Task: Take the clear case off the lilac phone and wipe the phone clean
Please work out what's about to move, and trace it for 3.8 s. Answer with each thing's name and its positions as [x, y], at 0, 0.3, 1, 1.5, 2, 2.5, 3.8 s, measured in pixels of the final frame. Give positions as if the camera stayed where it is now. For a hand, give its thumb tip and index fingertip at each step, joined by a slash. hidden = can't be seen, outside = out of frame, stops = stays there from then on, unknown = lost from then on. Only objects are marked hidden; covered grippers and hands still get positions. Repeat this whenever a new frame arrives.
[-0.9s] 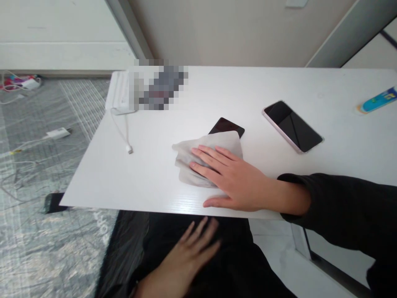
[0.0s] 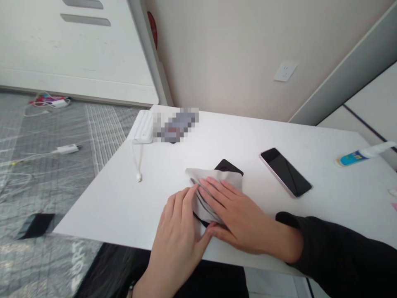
grey cleaning cloth: [213, 192] [217, 183] [217, 189] [221, 197] [286, 208] [204, 229] [167, 224]
black phone: [218, 189] [218, 189] [218, 189] [218, 189] [286, 189] [328, 216] [328, 216]
lilac phone: [285, 172] [285, 172] [285, 172] [283, 168] [309, 162] [295, 182] [228, 204]
clear phone case: [285, 174] [285, 174] [285, 174] [283, 169] [308, 163] [292, 183] [229, 204]
left hand: [213, 221]/[198, 189] [212, 218]/[192, 182] [211, 218]/[201, 188] [213, 217]/[214, 186] [269, 223]/[290, 208] [194, 218]/[202, 212] [233, 230]/[213, 194]
right hand: [205, 234]/[198, 191] [207, 222]/[208, 177] [206, 234]/[208, 176] [268, 170]/[275, 147] [299, 160]/[313, 131] [282, 166]/[271, 142] [235, 166]/[238, 174]

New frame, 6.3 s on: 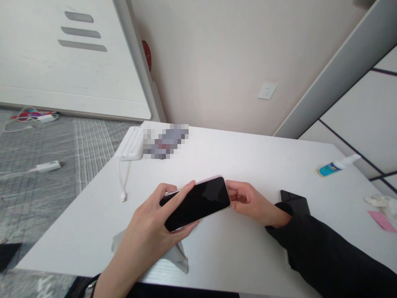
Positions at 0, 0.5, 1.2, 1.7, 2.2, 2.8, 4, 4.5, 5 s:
grey cleaning cloth: [155, 251] [155, 251] [155, 251] [155, 251] [155, 251] [157, 239] [214, 202] [212, 206] [193, 248]
lilac phone: [195, 204] [197, 209] [197, 211] [193, 203] [136, 194] [142, 190] [199, 232] [193, 238] [191, 229]
clear phone case: [195, 205] [197, 208] [197, 210] [196, 204] [208, 194] [230, 168] stops
left hand: [192, 216]/[194, 183] [195, 225]/[192, 187] [193, 224]/[190, 189] [184, 218]/[197, 187] [144, 213]/[140, 188] [143, 190]/[145, 187] [197, 251]/[196, 208] [192, 262]/[176, 225] [196, 257]/[166, 222]
right hand: [221, 207]/[213, 200] [229, 215]/[211, 204] [224, 213]/[214, 206] [220, 217]/[210, 202] [230, 180]/[222, 178] [166, 264]/[156, 255] [216, 209]/[219, 213] [201, 257]/[193, 210] [198, 290]/[177, 241]

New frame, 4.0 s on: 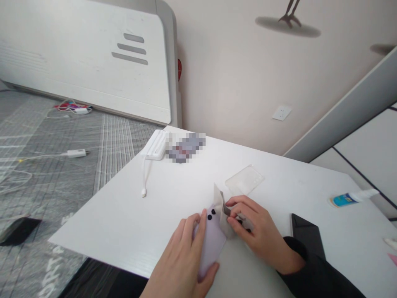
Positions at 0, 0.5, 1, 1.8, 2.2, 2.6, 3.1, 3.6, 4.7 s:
grey cleaning cloth: [226, 212] [220, 217] [196, 255] [214, 226] [215, 222] [209, 234] [212, 230] [195, 251] [203, 246]
left hand: [205, 259]/[210, 215] [200, 270]/[192, 227] [206, 265]/[185, 223] [203, 262]/[191, 220] [202, 263]/[190, 221] [201, 263]/[190, 222] [204, 262]/[191, 221] stops
right hand: [231, 219]/[232, 223] [209, 266]/[206, 217] outside/[190, 244] [212, 283]/[204, 221] [208, 295]/[203, 224] outside/[198, 231] [204, 289]/[200, 225] outside/[189, 246] outside/[193, 239]

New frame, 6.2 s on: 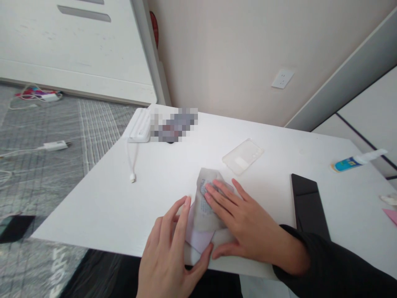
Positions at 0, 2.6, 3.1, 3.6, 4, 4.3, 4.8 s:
grey cleaning cloth: [212, 202] [200, 203] [198, 208] [209, 222] [213, 223] [210, 225] [209, 223]
lilac phone: [208, 215] hidden hidden [206, 207] stops
right hand: [207, 271]/[200, 201] [206, 226]/[198, 204] [205, 234]/[193, 215] [218, 212]/[210, 200] [221, 205]/[217, 208] [214, 222]/[216, 216] [235, 192]/[232, 189]

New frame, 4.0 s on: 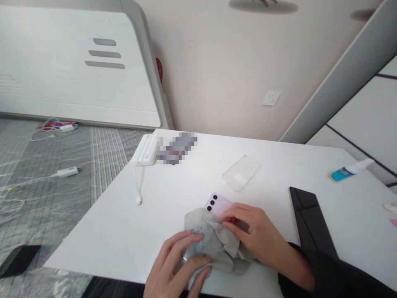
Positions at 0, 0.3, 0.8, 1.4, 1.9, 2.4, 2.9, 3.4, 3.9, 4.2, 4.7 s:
grey cleaning cloth: [217, 242] [214, 245] [213, 241] [213, 229] [213, 221] [207, 233] [212, 214] [210, 223] [208, 226] [212, 218] [212, 212]
left hand: [199, 262]/[208, 262] [202, 267]/[207, 265] [169, 258]/[174, 228] [184, 270]/[213, 246] [196, 264]/[192, 222] [197, 260]/[189, 220] [201, 258]/[189, 220] [203, 258]/[190, 221] stops
right hand: [224, 223]/[220, 226] [217, 242]/[220, 234] [236, 209]/[232, 206] [214, 262]/[204, 235] [216, 241]/[210, 216] [215, 287]/[200, 236] [212, 263]/[209, 211] [215, 282]/[205, 222] [214, 275]/[204, 223] [214, 262]/[207, 215] [214, 260]/[212, 206]

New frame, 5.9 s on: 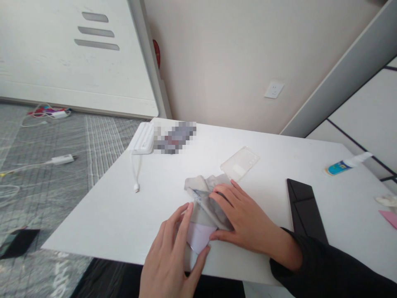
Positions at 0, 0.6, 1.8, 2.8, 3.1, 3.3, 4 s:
grey cleaning cloth: [210, 202] [197, 226] [200, 226] [206, 221] [211, 203] [199, 225] [199, 222]
right hand: [207, 237]/[208, 199] [207, 296]/[190, 222] [205, 276]/[193, 218] [211, 285]/[196, 217] [209, 256]/[205, 199] [208, 281]/[194, 219] [209, 279]/[197, 213]

